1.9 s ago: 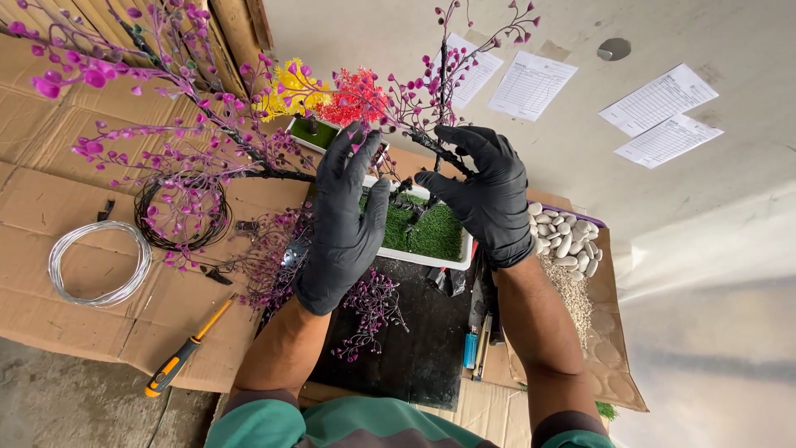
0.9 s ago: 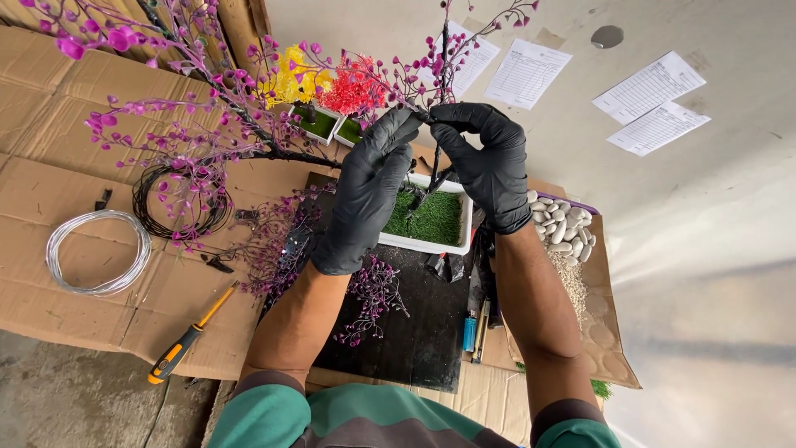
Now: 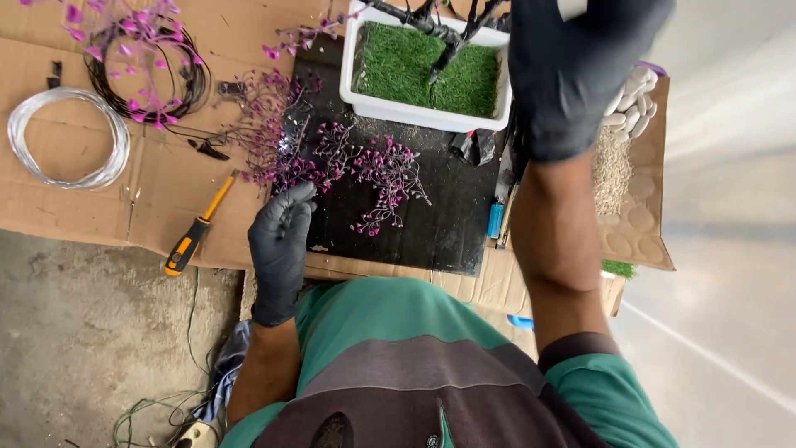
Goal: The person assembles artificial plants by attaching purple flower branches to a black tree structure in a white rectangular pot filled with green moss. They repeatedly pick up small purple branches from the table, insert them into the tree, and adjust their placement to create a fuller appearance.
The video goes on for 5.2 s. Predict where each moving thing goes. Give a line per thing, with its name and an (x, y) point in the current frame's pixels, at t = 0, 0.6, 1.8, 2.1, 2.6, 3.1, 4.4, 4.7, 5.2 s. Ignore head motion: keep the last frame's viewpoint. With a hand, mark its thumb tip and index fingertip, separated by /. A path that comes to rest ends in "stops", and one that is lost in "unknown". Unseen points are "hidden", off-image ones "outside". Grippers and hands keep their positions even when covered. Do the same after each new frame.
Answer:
small purple flower sprig: (396, 172) (396, 172) (408, 173) (453, 178) (437, 183) (439, 175) hidden hidden (414, 219)
small purple flower sprig: hidden hidden hidden hidden (386, 161) (386, 161) (384, 169) (391, 170) (405, 167)
left hand: (310, 204)/(313, 185) (380, 227)/(377, 211) (387, 193)/(383, 182) (367, 183)/(361, 179) (375, 191)/(367, 154) (375, 203)/(366, 189) (370, 204)/(367, 197) (355, 200)/(354, 197) (364, 203)/(361, 173)

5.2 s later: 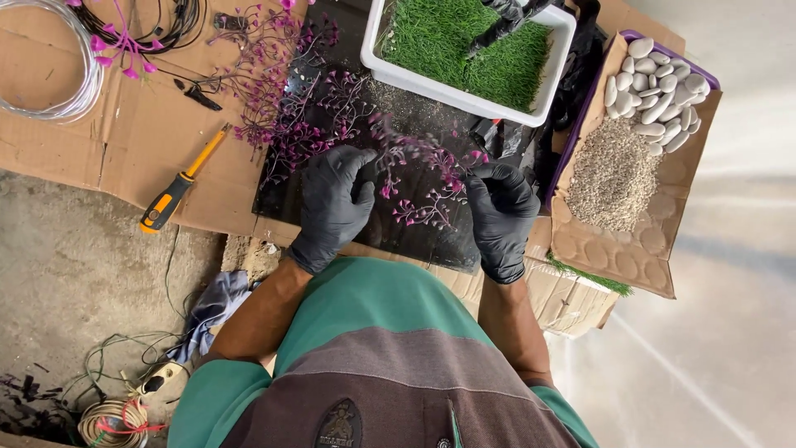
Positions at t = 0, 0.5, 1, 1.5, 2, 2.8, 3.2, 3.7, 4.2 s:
small purple flower sprig: (425, 156) (440, 185) (500, 190) (468, 166) (459, 181) (435, 170) (426, 169) (425, 163) (392, 129)
left hand: (371, 184)/(373, 152) (409, 188)/(414, 181) (374, 156)/(377, 151) (374, 162)/(378, 160) (396, 178)/(404, 162) (387, 192)/(396, 172) (375, 173)/(378, 161) (382, 182)/(385, 174) (374, 180)/(375, 166)
right hand: (468, 177)/(476, 170) (454, 214)/(460, 218) (504, 198)/(505, 202) (510, 172)/(513, 173) (483, 187)/(485, 184) (465, 188)/(470, 183) (461, 190)/(464, 186) (461, 191)/(471, 171) (424, 211)/(430, 195)

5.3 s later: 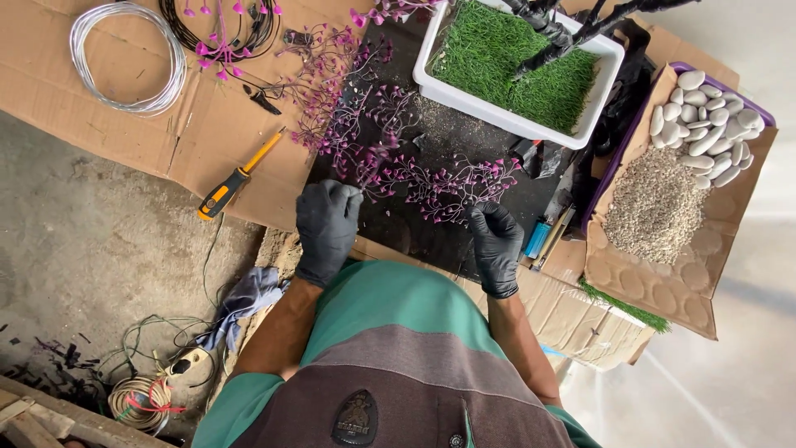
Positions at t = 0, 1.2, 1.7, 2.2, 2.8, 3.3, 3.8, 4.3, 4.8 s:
purple flower sprig with bright buds: (358, 164) (347, 151) (382, 158) (427, 145) (411, 159) (408, 136) (410, 141) (481, 151) (481, 116)
left hand: (363, 193)/(353, 194) (345, 148)/(348, 145) (392, 156)/(384, 161) (423, 161)/(424, 138) (471, 201)/(468, 185) (457, 185)/(456, 173) (462, 196)/(460, 182) (487, 201)/(481, 186) (509, 192)/(509, 171)
right hand: (467, 206)/(473, 206) (456, 206)/(467, 195) (432, 207)/(441, 194) (463, 190)/(461, 195) (459, 196)/(453, 204) (456, 198)/(454, 196) (448, 201)/(457, 197) (479, 188)/(476, 193) (501, 190)/(500, 199)

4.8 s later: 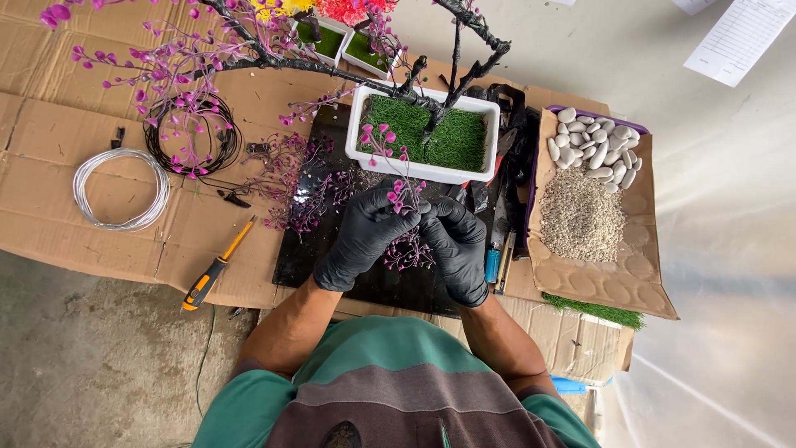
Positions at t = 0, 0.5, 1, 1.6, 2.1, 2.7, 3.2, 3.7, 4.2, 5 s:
purple flower sprig with bright buds: (391, 164) (452, 148) (538, 84) outside outside outside outside outside outside outside
left hand: (425, 213)/(419, 197) (425, 180)/(423, 174) (457, 126)/(459, 122) (455, 65)/(441, 48) (443, 9)/outside (440, 1)/outside outside outside (438, 2)/outside outside
right hand: (416, 211)/(418, 219) (422, 197)/(434, 182) (452, 130)/(465, 119) (488, 12)/(490, 25) outside outside outside outside outside outside

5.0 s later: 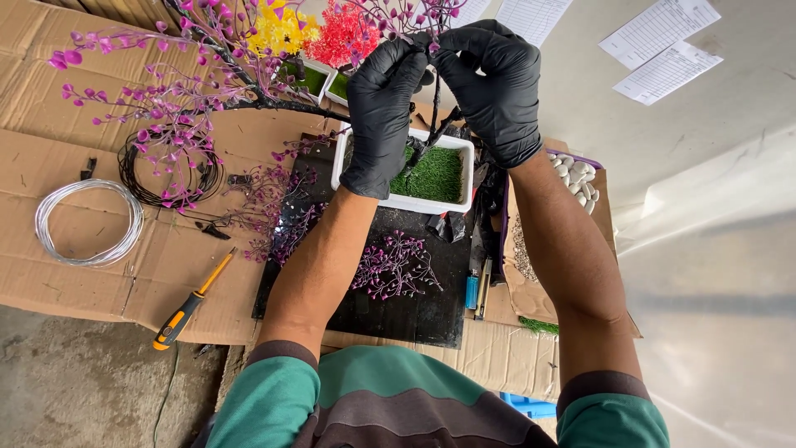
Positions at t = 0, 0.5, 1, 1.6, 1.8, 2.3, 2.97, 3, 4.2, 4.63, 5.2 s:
thin purple flower sprig: hidden hidden hidden hidden hidden (396, 254) (396, 254) (396, 254) (435, 215) (427, 219) (453, 229)
left hand: (420, 60)/(420, 44) (419, 59)/(418, 43) (418, 62)/(414, 41) (401, 106)/(391, 70) (389, 166)/(392, 139) (332, 282)/(329, 267) (340, 284)/(329, 290) (340, 284)/(329, 289) (397, 261)/(402, 255) (403, 257)/(407, 255) (402, 263)/(409, 262)
right hand: (438, 43)/(438, 42) (433, 45)/(437, 42) (432, 48)/(441, 39) (550, 75)/(559, 61) (534, 153)/(533, 153) (412, 288)/(412, 277) (383, 294)/(383, 277) (382, 294)/(383, 277) (414, 246)/(416, 253) (402, 251)/(407, 252) (415, 252)/(414, 254)

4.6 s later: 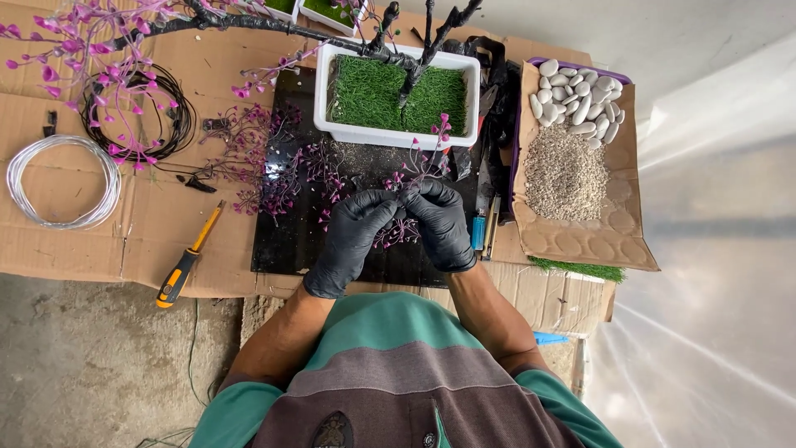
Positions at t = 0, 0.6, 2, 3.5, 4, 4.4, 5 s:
thin purple flower sprig: (425, 154) (455, 165) (450, 186) (465, 179) (400, 165) (375, 90) (350, 48)
left hand: (400, 200)/(403, 197) (399, 207)/(406, 204) (421, 217)/(424, 215) (428, 211)/(428, 202) (445, 182)/(439, 162) (459, 130)/(451, 113) (450, 66)/(428, 32)
right hand: (398, 192)/(404, 194) (412, 194)/(412, 195) (406, 214)/(410, 211) (418, 207)/(421, 203) (440, 171)/(448, 163) (469, 112)/(486, 93) (465, 38)/(486, 14)

